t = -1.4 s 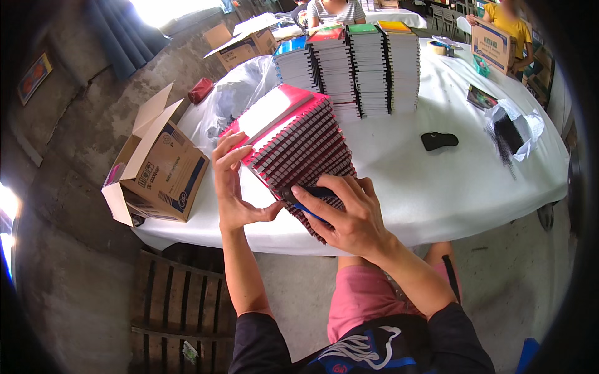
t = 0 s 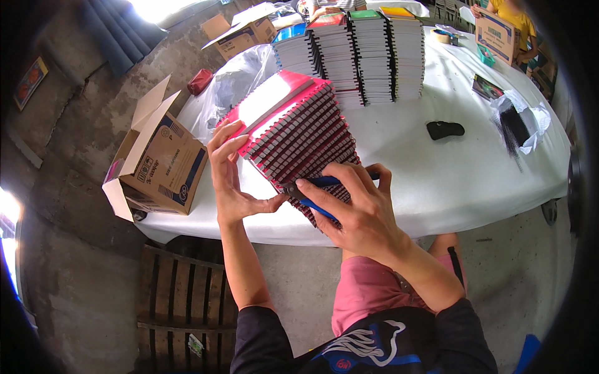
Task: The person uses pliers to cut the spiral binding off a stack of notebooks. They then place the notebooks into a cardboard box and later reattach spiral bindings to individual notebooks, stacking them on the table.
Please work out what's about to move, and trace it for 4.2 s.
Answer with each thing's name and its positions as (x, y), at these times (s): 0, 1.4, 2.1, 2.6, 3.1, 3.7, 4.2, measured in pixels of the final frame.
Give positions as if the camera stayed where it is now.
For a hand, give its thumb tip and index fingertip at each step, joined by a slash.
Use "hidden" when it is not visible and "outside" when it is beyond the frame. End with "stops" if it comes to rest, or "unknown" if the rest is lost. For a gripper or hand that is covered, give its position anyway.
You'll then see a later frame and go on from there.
blue-handled pliers: (314, 194) (314, 199) (309, 198) (331, 203) (319, 197) (333, 207) (313, 199)
left hand: (289, 193)/(245, 135) (288, 191)/(242, 134) (291, 187)/(230, 132) (293, 189)/(244, 136) (293, 189)/(246, 135) (293, 196)/(244, 130) (294, 202)/(243, 127)
right hand: (322, 210)/(305, 186) (321, 215)/(306, 193) (320, 220)/(305, 196) (336, 219)/(320, 192) (325, 214)/(312, 188) (331, 221)/(323, 192) (323, 214)/(306, 191)

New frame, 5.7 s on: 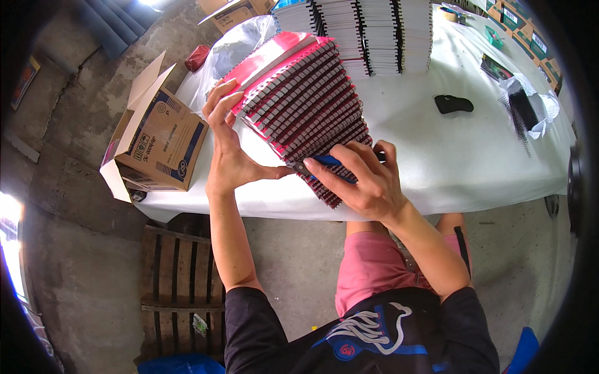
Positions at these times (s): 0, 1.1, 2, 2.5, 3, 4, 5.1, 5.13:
blue-handled pliers: (318, 167) (327, 179) (327, 189) (326, 176) (325, 171) (333, 185) (325, 197) (330, 193)
left hand: (296, 163)/(239, 90) (294, 168)/(238, 87) (293, 166)/(236, 86) (273, 184)/(213, 81) (202, 161)/(190, 79) (288, 157)/(230, 84) (288, 151)/(231, 83) (287, 150)/(231, 83)
right hand: (328, 180)/(313, 164) (328, 194)/(321, 166) (322, 200)/(323, 176) (332, 185)/(322, 167) (334, 179)/(321, 171) (337, 193)/(324, 171) (323, 198)/(326, 179) (324, 199)/(327, 178)

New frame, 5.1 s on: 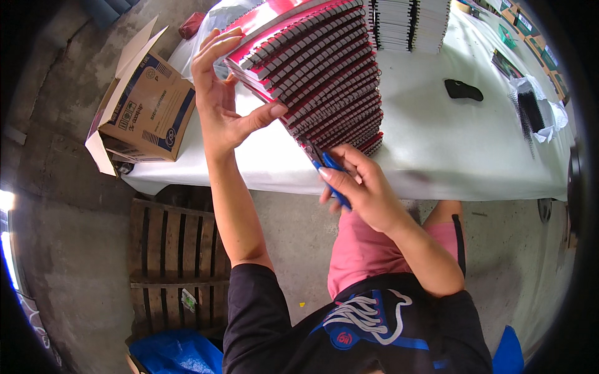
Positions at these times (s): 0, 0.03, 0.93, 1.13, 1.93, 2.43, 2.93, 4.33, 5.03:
blue-handled pliers: (328, 171) (333, 167) (334, 180) (343, 168) (337, 159) (334, 173) (338, 170) (344, 176) (341, 165)
left hand: (291, 115)/(229, 36) (290, 115)/(229, 36) (285, 116)/(224, 41) (284, 111)/(224, 36) (285, 110)/(227, 36) (286, 112)/(224, 37) (284, 110)/(224, 37) (282, 108)/(221, 36) (279, 105)/(219, 36)
right hand: (326, 173)/(330, 151) (327, 174)/(331, 150) (326, 186)/(330, 166) (338, 180)/(339, 152) (339, 168)/(329, 152) (327, 182)/(331, 168) (334, 178)/(336, 153) (335, 181)/(340, 168) (344, 176)/(337, 164)

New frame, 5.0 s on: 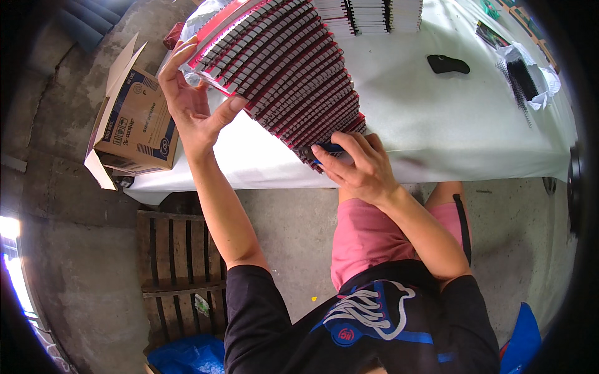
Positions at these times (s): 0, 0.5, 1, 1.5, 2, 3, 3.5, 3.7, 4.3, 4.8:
blue-handled pliers: (325, 152) (331, 166) (330, 150) (325, 169) (327, 161) (332, 169) stops
right hand: (329, 163)/(320, 152) (325, 175)/(326, 154) (330, 162)/(322, 152) (321, 177)/(321, 165) (326, 174)/(320, 156) (324, 180)/(325, 161) (323, 178)/(324, 164) (319, 183)/(319, 172) (324, 180)/(323, 162) (325, 180)/(323, 164)

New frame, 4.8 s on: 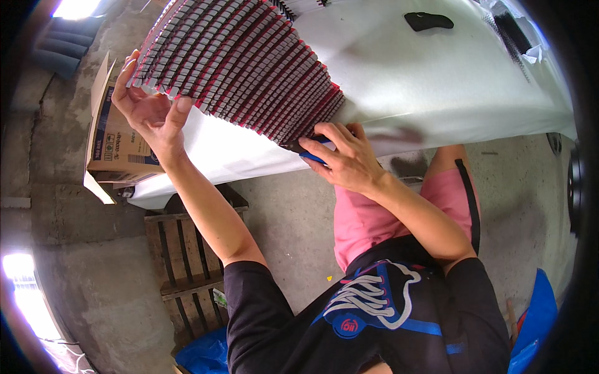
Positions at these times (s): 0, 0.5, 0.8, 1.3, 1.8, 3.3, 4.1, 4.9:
blue-handled pliers: (312, 149) (314, 154) (316, 151) (314, 155) (324, 153) (329, 158) stops
right hand: (310, 160)/(304, 144) (305, 164)/(304, 150) (313, 163)/(309, 144) (307, 163)/(307, 153) (315, 165)/(316, 146) (328, 169)/(328, 151) (325, 173)/(328, 157) (323, 169)/(326, 161)

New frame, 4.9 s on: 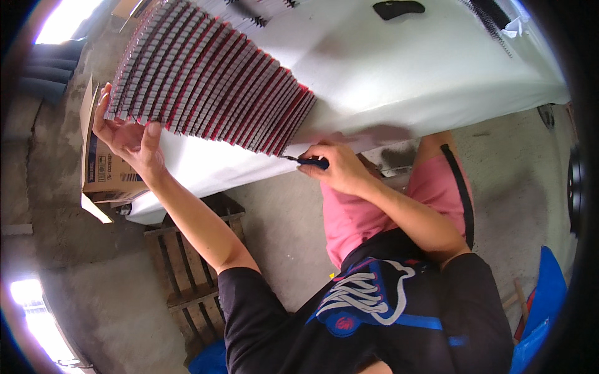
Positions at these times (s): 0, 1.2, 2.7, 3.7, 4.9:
stack of pink spiral notebooks: (206, 84) (200, 85) (281, 74) (297, 19) outside
blue-handled pliers: (309, 162) (434, 48) (445, 49) stops
left hand: (158, 121)/(102, 101) (135, 113)/(120, 104) (263, 104)/(286, 98) (294, 34)/(317, 34) outside
right hand: (303, 170)/(305, 162) (423, 64)/(428, 49) (313, 99)/(303, 96) outside/(335, 11) outside

